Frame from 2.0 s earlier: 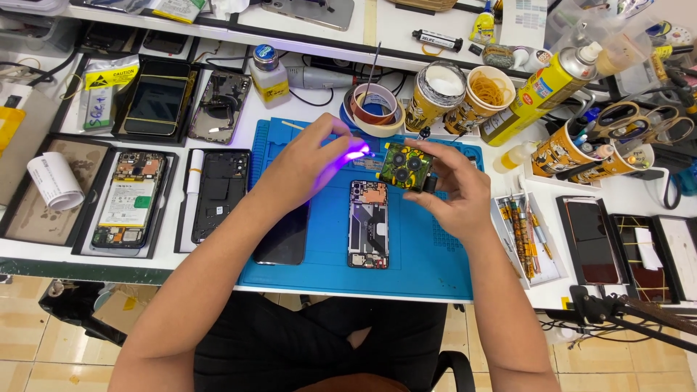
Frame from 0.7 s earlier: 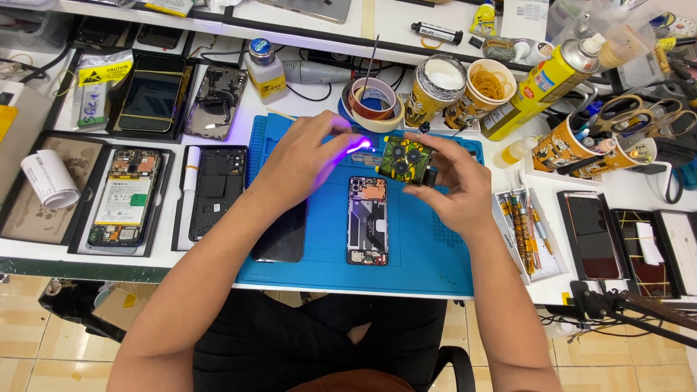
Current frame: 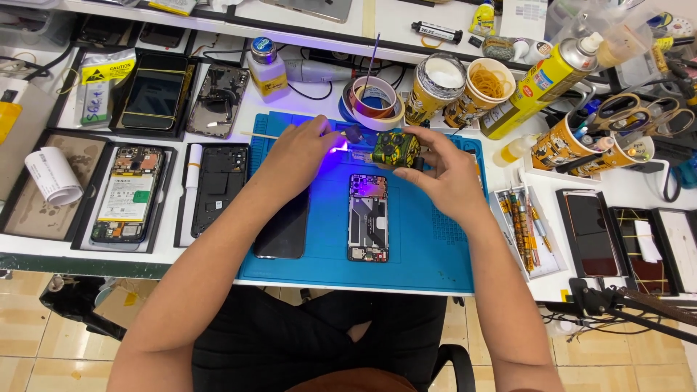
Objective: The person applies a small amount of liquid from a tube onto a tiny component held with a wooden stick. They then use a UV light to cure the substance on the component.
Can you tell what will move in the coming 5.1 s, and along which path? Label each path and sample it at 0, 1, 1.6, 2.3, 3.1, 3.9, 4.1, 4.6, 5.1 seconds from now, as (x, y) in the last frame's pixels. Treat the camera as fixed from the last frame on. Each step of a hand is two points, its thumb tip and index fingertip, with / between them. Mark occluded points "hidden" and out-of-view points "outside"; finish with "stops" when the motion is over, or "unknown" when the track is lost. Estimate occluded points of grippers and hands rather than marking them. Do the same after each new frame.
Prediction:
green and yellow UV lamp: (396, 150) (399, 147) (408, 145) (412, 141) (415, 137) (416, 134) (414, 136) (407, 139) (399, 141)
thin wooden stick with tiny component: (303, 143) (320, 142) (325, 141) (334, 140) (332, 138) (334, 137) (333, 141) (327, 141) (317, 141)
left hand: (325, 149)/(336, 149) (346, 147)/(357, 144) (348, 148)/(358, 146) (350, 149)/(358, 144) (348, 150)/(351, 146) (341, 148)/(351, 143) (341, 152)/(352, 148) (333, 154)/(345, 148) (341, 150)/(345, 148)
right hand: (401, 172)/(408, 128) (400, 161)/(408, 126) (408, 159)/(416, 123) (410, 160)/(419, 120) (415, 158)/(425, 116) (414, 157)/(424, 116) (412, 158)/(423, 117) (406, 161)/(416, 120) (405, 161)/(414, 125)

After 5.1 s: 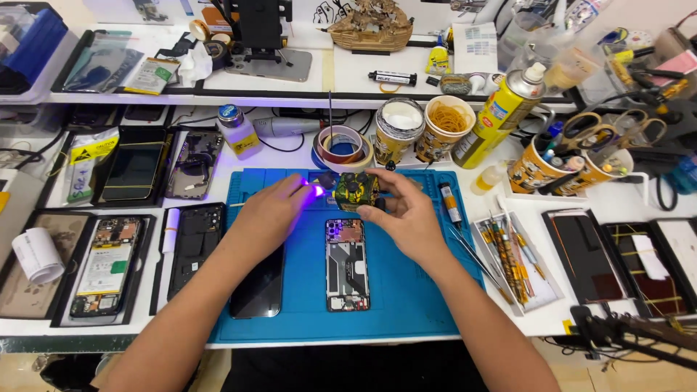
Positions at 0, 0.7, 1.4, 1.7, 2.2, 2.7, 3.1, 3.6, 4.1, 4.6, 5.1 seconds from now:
green and yellow UV lamp: (356, 191) (349, 204) (355, 199) stops
thin wooden stick with tiny component: (279, 198) (270, 209) (273, 203) (273, 203) (271, 200) (268, 197) (265, 201) stops
right hand: (363, 210)/(369, 173) (352, 225)/(359, 181) (356, 219)/(364, 177) stops

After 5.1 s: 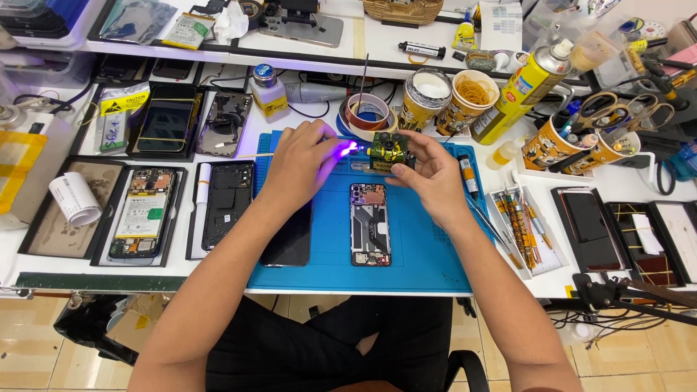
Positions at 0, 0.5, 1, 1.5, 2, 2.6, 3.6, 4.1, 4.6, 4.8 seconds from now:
thin wooden stick with tiny component: (302, 151) (304, 149) (303, 149) (303, 148) (301, 152) (301, 161) (320, 164) (313, 163) (313, 169) (313, 172)
left hand: (339, 152)/(344, 148) (340, 152)/(348, 147) (340, 151)/(346, 148) (340, 149)/(344, 149) (340, 152)/(342, 152) (339, 152)/(344, 149) (344, 154)/(344, 150) (345, 154)/(345, 149) (347, 163)/(344, 159) (347, 165)/(345, 160)

